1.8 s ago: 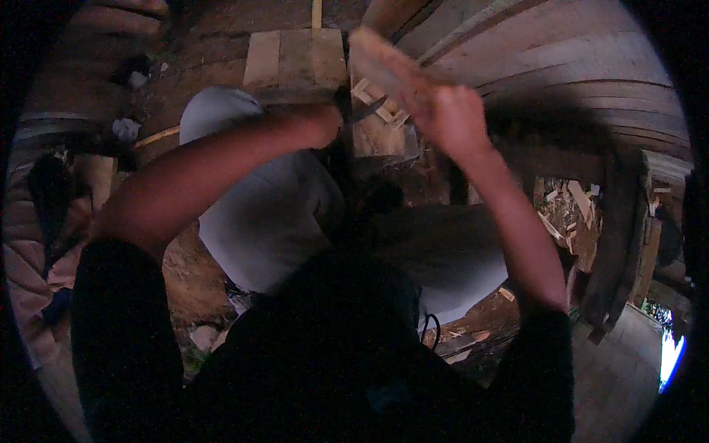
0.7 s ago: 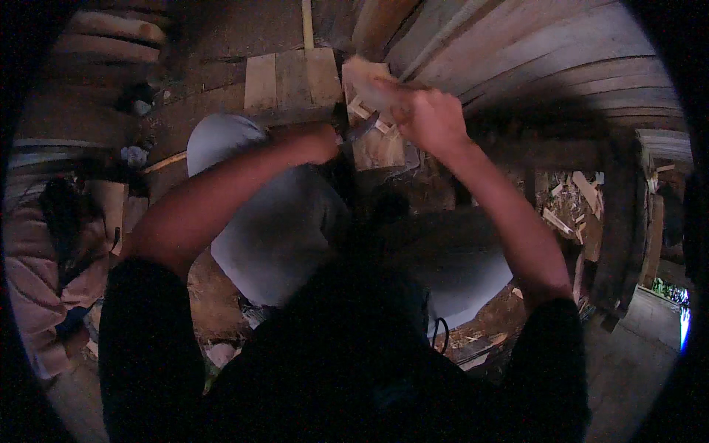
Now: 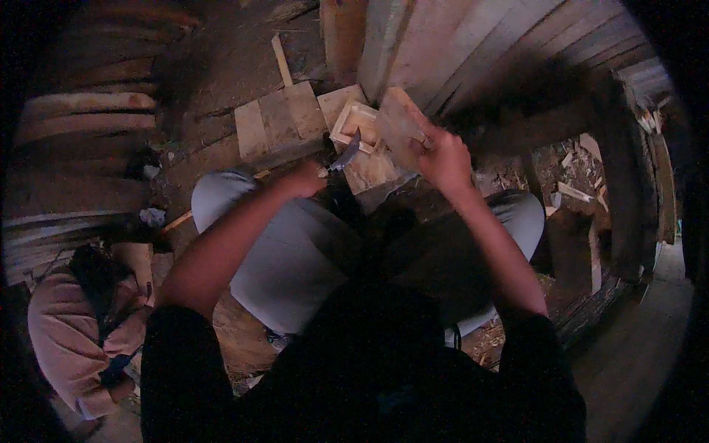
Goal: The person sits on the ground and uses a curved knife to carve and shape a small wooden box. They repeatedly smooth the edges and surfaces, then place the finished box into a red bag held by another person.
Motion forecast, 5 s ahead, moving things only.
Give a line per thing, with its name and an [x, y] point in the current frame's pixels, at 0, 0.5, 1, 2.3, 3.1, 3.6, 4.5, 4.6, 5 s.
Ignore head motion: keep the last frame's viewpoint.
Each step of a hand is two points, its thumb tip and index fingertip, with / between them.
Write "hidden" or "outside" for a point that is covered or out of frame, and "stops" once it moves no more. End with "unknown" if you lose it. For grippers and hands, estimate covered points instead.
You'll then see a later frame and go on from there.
left hand: [325, 185]/[315, 172] [326, 184]/[320, 184] [337, 184]/[324, 188] [355, 182]/[349, 185] [348, 180]/[343, 182] [336, 183]/[333, 180] [350, 180]/[340, 179] stops
right hand: [414, 143]/[416, 121] [411, 152]/[416, 118] [421, 145]/[426, 110] [417, 154]/[419, 124] [422, 153]/[427, 119] [403, 153]/[410, 117] [415, 155]/[420, 120] stops

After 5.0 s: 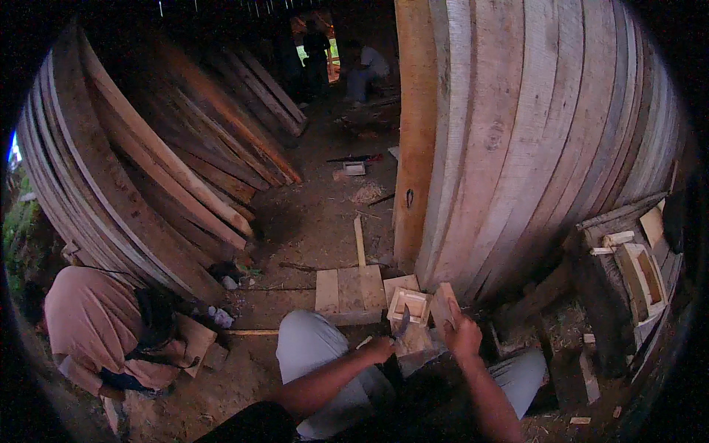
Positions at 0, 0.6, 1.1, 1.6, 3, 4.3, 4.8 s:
flat wooden block: [444, 308] [446, 306] [446, 305] [445, 303] [445, 314] [441, 320] [390, 281]
left hand: [397, 349]/[389, 348] [391, 343]/[384, 341] [393, 339]/[384, 338] [394, 340]/[382, 346] [402, 340]/[404, 348] stops
right hand: [448, 328]/[453, 302] [447, 324]/[452, 303] [446, 322]/[453, 299] [446, 320]/[450, 299] [447, 325]/[453, 302] [444, 332]/[447, 310] [413, 285]/[397, 274]

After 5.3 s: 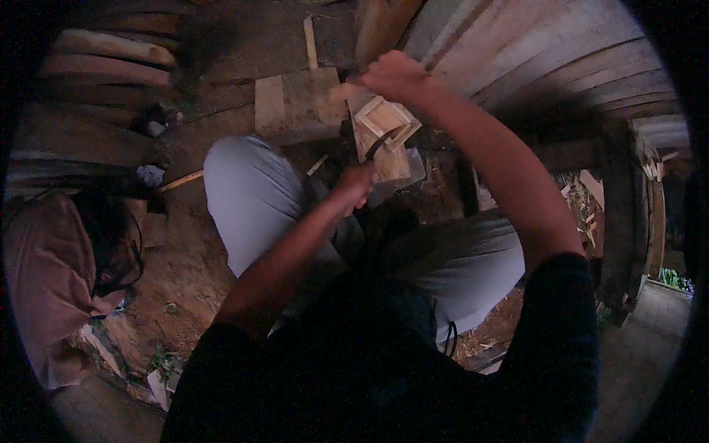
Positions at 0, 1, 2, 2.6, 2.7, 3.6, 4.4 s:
flat wooden block: [354, 91] [410, 132] [421, 132] [405, 141] [415, 140] [424, 122] [417, 122]
right hand: [375, 85]/[354, 79] [418, 163]/[429, 135] [413, 164]/[423, 138] [411, 165]/[420, 141] [415, 165]/[428, 142] [431, 146]/[438, 116] [424, 145]/[430, 138]

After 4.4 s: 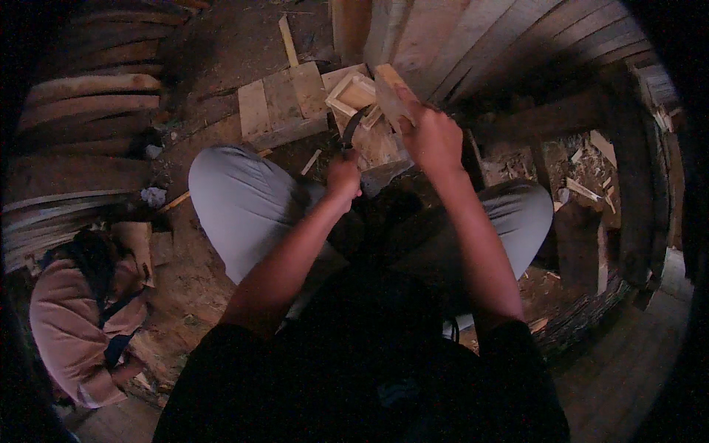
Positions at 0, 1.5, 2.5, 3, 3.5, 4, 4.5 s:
flat wooden block: [395, 97] [407, 120] [406, 100] [393, 101] [394, 95] [357, 75] [378, 94]
small wooden box: [357, 99] [357, 99] [350, 90] [370, 105] stops
left hand: [354, 149]/[358, 162] [359, 140]/[360, 153] [359, 138]/[365, 153] [362, 139]/[369, 149] [366, 145]/[366, 155] [357, 148]/[357, 151] [353, 151]/[351, 157]
right hand: [407, 121]/[413, 112] [410, 145]/[435, 122] [410, 127]/[423, 101] [404, 125]/[419, 95] [411, 116]/[411, 82] [389, 85]/[370, 72] [368, 79]/[360, 73]

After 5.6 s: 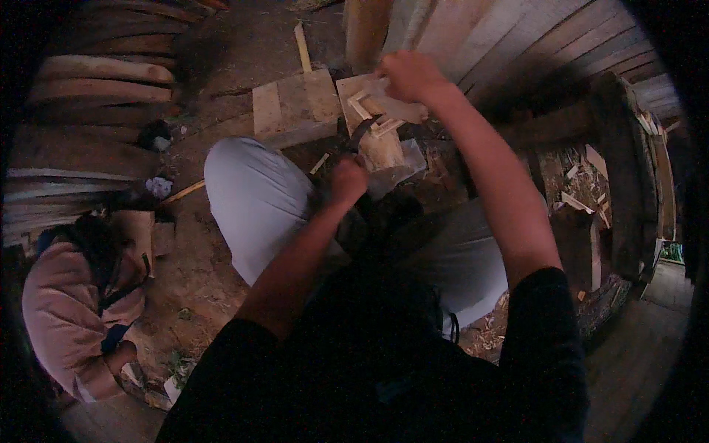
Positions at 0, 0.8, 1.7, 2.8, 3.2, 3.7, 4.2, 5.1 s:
curved knife: [357, 136] hidden [344, 121] [339, 122] [342, 121] [347, 125] [343, 123] [336, 124]
flat wooden block: [393, 101] [396, 98] [403, 102] [400, 98] [398, 94] [399, 95] [397, 93] [354, 56]
left hand: [360, 156]/[354, 165] [349, 146]/[332, 155] [336, 136]/[322, 142] [324, 124]/[314, 130] [326, 127]/[312, 133] [327, 135]/[317, 135] [326, 130]/[313, 128] [317, 127]/[308, 126]
right hand: [393, 87]/[385, 76] [409, 100]/[410, 88] [416, 99]/[406, 79] [413, 97]/[407, 80] [410, 93]/[410, 86] [412, 99]/[404, 81] [413, 95]/[413, 89] [373, 71]/[364, 53]

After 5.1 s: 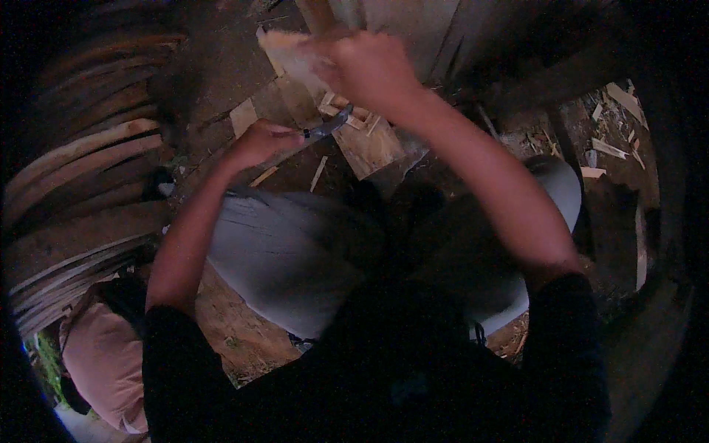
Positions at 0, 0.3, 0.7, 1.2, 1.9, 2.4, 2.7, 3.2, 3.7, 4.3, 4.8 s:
flat wooden block: [299, 61] [304, 68] [324, 91] [321, 94] [319, 97] [315, 89] [325, 96] [368, 61] [324, 95] [316, 96] [357, 57]
left hand: [298, 142]/[292, 140] [299, 139]/[294, 140] [300, 141]/[296, 142] [297, 141]/[290, 147] [300, 140]/[295, 148] [298, 143]/[293, 152] [301, 142]/[296, 152] [298, 142]/[289, 155] [302, 142]/[288, 153] [305, 148]/[287, 162] [306, 147]/[283, 161]
right hand: [327, 69]/[310, 52] [333, 82]/[314, 67] [336, 81]/[319, 65] [332, 87]/[314, 71] [331, 95]/[314, 82] [331, 86]/[314, 74] [330, 90]/[316, 75] [378, 62]/[373, 39] [333, 84]/[314, 74] [324, 84]/[306, 72] [375, 68]/[366, 46]

